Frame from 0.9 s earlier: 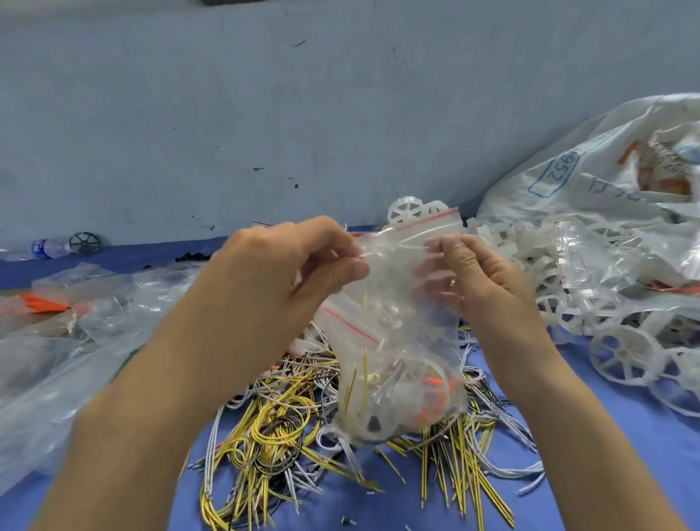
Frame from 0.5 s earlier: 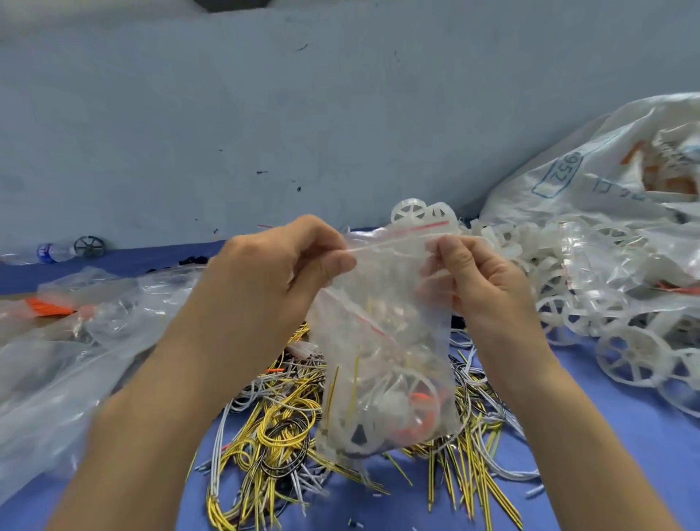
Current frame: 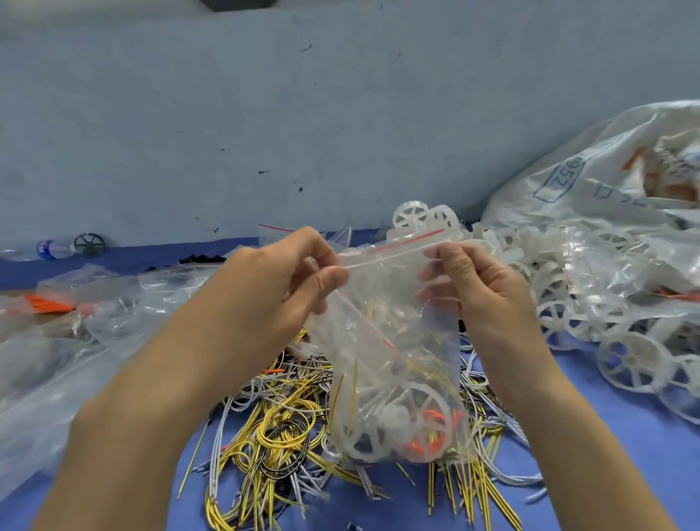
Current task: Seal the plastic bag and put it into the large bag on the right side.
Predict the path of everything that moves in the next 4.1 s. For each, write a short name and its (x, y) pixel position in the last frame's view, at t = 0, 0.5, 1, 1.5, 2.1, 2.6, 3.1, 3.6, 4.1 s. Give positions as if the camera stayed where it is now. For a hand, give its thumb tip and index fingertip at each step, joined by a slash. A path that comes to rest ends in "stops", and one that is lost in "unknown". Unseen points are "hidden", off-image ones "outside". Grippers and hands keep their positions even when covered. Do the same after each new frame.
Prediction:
clear zip bag of toy parts: (392, 350) (374, 348) (376, 363) (375, 365) (385, 358) (412, 341) (420, 342) (416, 350) (417, 350)
left hand: (347, 271)/(337, 281) (323, 260)/(307, 267) (390, 255)/(388, 267) (397, 256)/(389, 260) (374, 272)/(371, 288) (338, 283)/(344, 291) (346, 254)/(352, 262) (381, 262)/(387, 260) (369, 268)/(373, 266)
right hand: (444, 246)/(422, 257) (434, 241)/(421, 247) (399, 248)/(384, 248) (392, 248)/(377, 248) (421, 244)/(413, 248) (481, 235)/(472, 231) (470, 213)/(480, 183) (388, 268)/(387, 263) (411, 268)/(411, 267)

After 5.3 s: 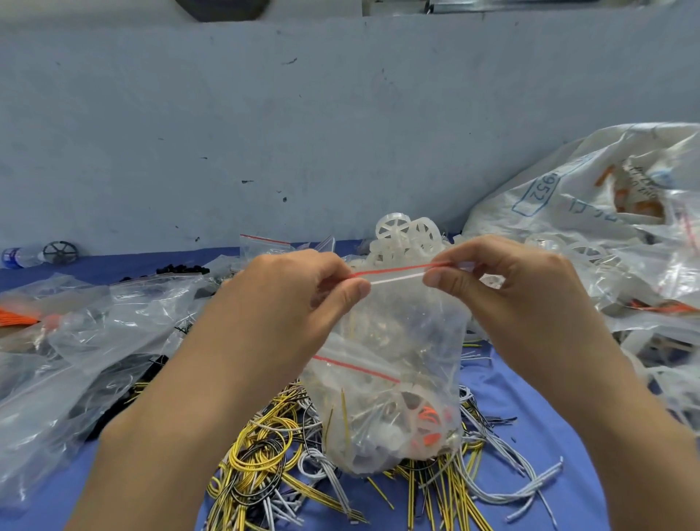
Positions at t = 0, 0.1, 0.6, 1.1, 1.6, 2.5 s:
clear zip bag of toy parts: (392, 367) (390, 370) (396, 368) (405, 357) (394, 369) (509, 316)
left hand: (372, 274)/(364, 286) (388, 273)/(379, 284) (425, 248)/(411, 271) (365, 276)/(342, 301) (344, 269)/(337, 282) (459, 201)/(449, 224)
right hand: (421, 277)/(427, 272) (410, 279)/(416, 274) (426, 253)/(415, 260) (473, 243)/(461, 247) (341, 274)/(347, 242) (616, 212)/(604, 215)

